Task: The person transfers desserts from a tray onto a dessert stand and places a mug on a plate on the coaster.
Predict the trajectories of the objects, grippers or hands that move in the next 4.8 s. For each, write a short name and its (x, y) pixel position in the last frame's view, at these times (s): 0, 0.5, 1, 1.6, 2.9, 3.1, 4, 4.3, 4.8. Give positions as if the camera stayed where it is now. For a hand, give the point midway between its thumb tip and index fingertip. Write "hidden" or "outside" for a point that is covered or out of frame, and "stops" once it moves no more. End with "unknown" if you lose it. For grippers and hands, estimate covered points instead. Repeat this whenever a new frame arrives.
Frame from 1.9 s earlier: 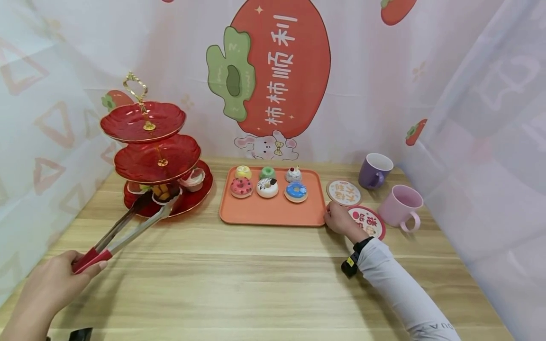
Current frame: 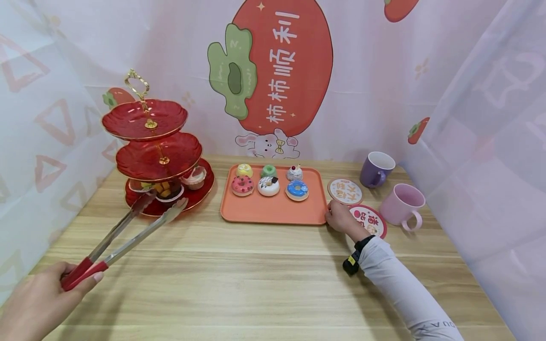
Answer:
metal tongs with red handle: (120, 239) (133, 235) (154, 229) (175, 218) (204, 209) (207, 207) (206, 205) (206, 205) (202, 199)
left hand: (83, 275) (95, 270) (117, 259) (141, 247) (172, 232) (175, 229) (175, 224) stops

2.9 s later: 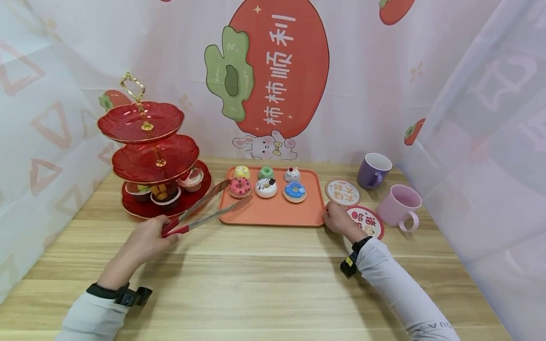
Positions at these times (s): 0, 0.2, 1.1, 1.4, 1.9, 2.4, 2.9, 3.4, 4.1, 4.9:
metal tongs with red handle: (201, 211) (204, 209) (203, 207) (203, 207) (199, 202) (194, 199) (184, 192) (171, 184) (144, 179) (152, 177)
pink donut: (240, 188) (240, 188) (239, 186) (239, 185) (237, 178) (234, 169) (227, 157) (212, 147) (177, 144) (182, 148)
left hand: (169, 235) (172, 232) (172, 227) (173, 228) (170, 227) (164, 223) (152, 220) (137, 214) (108, 216) (114, 213)

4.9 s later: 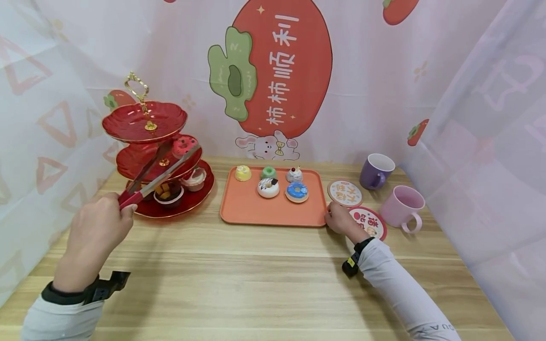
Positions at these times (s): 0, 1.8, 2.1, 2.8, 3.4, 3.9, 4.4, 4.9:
metal tongs with red handle: (155, 176) (162, 179) (171, 180) (190, 191) (208, 201) (221, 204) (231, 206) (238, 204)
left hand: (118, 212) (125, 212) (134, 213) (154, 216) (170, 223) (186, 223) (196, 224) (204, 222)

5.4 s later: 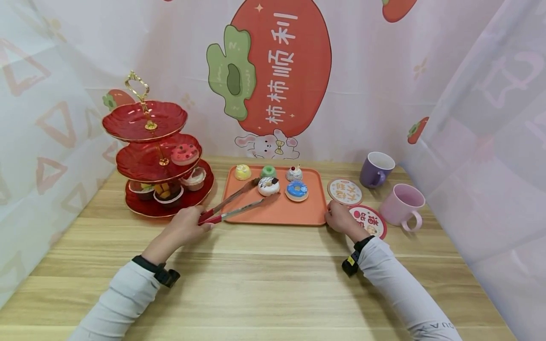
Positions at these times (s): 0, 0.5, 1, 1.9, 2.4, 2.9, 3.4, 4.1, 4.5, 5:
metal tongs with red handle: (240, 202) (239, 201) (238, 201) (220, 207) (211, 212) (194, 214) (177, 213) (154, 210) (141, 206) (130, 206)
white donut with chocolate drizzle: (269, 186) (268, 185) (268, 185) (261, 187) (255, 194) (243, 194) (230, 188) (214, 179) (202, 172) (196, 169)
left hand: (205, 222) (203, 223) (203, 223) (187, 226) (174, 231) (156, 235) (140, 236) (114, 238) (101, 236) (89, 235)

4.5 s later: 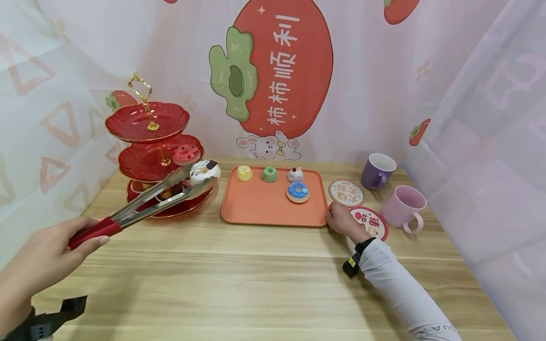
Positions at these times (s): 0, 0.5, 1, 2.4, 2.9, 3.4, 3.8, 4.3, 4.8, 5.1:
metal tongs with red handle: (142, 207) (133, 206) (113, 203) (66, 195) (79, 191) (80, 192) (81, 192) (79, 194) (90, 201) (111, 201)
white donut with chocolate drizzle: (204, 172) (198, 169) (182, 164) (136, 154) (141, 155) (144, 162) stops
left hand: (103, 236) (91, 235) (70, 235) (22, 219) (33, 220) (33, 220) (35, 219) (33, 224) (43, 231) (66, 231)

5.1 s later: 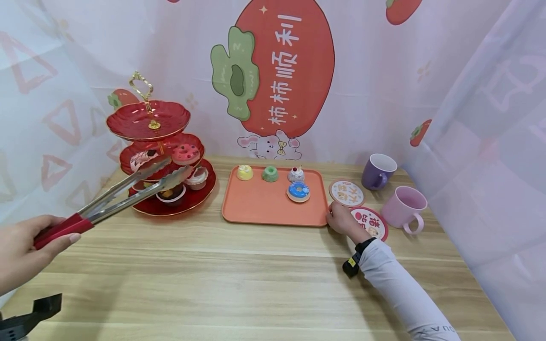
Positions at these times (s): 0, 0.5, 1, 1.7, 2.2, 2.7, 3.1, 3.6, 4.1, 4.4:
metal tongs with red handle: (113, 200) (131, 199) (153, 199) (185, 200) (210, 198) (226, 198) (243, 200) (255, 203) (259, 205) (261, 203)
left hand: (67, 229) (91, 230) (114, 224) (145, 225) (174, 216) (191, 216) (206, 217) (220, 219) (227, 219) (231, 218)

